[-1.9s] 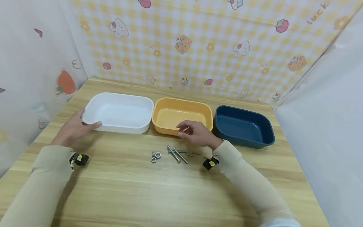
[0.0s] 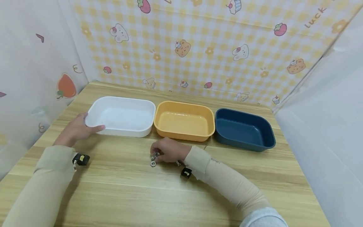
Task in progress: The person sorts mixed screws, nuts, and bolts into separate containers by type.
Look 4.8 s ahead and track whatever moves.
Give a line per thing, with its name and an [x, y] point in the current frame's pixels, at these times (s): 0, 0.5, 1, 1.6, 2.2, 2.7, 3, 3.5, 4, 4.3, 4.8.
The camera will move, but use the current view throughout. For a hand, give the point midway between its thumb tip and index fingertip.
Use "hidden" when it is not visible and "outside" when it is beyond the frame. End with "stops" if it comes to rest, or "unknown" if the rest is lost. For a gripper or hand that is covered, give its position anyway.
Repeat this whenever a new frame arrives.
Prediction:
large steel hex nut: [157, 155] [147, 143] [136, 130] [135, 115] [138, 119] [140, 113] stops
right hand: [151, 159] [142, 150] [131, 127] [135, 111] [136, 114] [137, 115] [137, 113] [140, 108] [139, 118] [141, 134] [145, 153]

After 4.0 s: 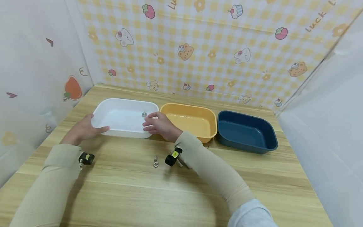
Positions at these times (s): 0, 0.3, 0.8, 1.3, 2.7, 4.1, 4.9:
right hand: [142, 119] [144, 134] [149, 153] [150, 160] [134, 128] [141, 115] [137, 112]

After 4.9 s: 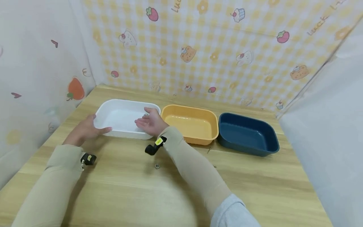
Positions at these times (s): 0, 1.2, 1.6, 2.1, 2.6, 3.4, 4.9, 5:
medium steel hex nut: [157, 166] hidden hidden hidden [143, 125] stops
left hand: [103, 122] [103, 121] [101, 121] [101, 121] [101, 121] [102, 122] [121, 115] [131, 116]
right hand: [140, 113] [148, 164] [152, 168] [147, 162] [136, 123] [145, 114] [160, 115] [164, 120]

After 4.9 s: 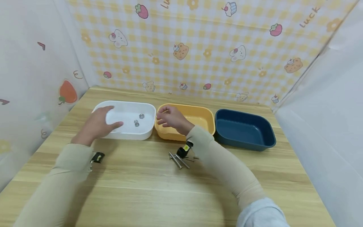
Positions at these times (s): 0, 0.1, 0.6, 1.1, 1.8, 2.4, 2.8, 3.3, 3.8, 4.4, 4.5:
long steel bolt: [183, 162] [183, 162] [183, 162] [183, 162] [181, 162] [179, 154] [178, 134] [179, 122] [183, 119] [188, 121] [188, 121]
left hand: [114, 116] [125, 116] [158, 130] [161, 135] stops
right hand: [154, 114] [158, 119] [171, 148] [174, 156] [173, 158] [172, 152] [172, 136] [175, 122] [179, 120] [183, 123] [183, 123]

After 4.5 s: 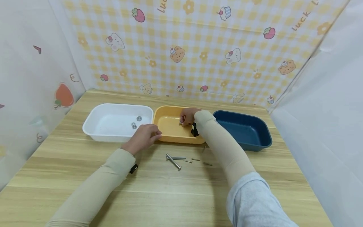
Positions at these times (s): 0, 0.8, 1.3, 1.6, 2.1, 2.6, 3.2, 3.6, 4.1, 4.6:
long steel bolt: [174, 161] [174, 161] [174, 161] [174, 161] [174, 161] [173, 160] [171, 152] [175, 138] [178, 125] [183, 125]
right hand: [181, 125] [181, 122] [178, 125] [175, 139] [169, 157] [167, 162] [166, 152] [168, 138] [172, 125] [178, 127]

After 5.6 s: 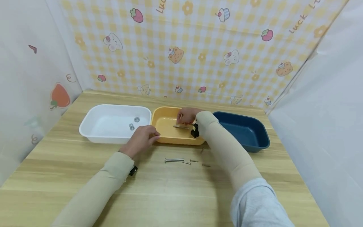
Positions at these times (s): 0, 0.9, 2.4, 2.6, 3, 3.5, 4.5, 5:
long steel bolt: [174, 160] [174, 160] [173, 157] [173, 150] [174, 138] [176, 127] [182, 129] [182, 131]
right hand: [176, 123] [174, 134] [172, 158] [171, 150] [170, 139] [172, 128] [179, 130] [180, 130]

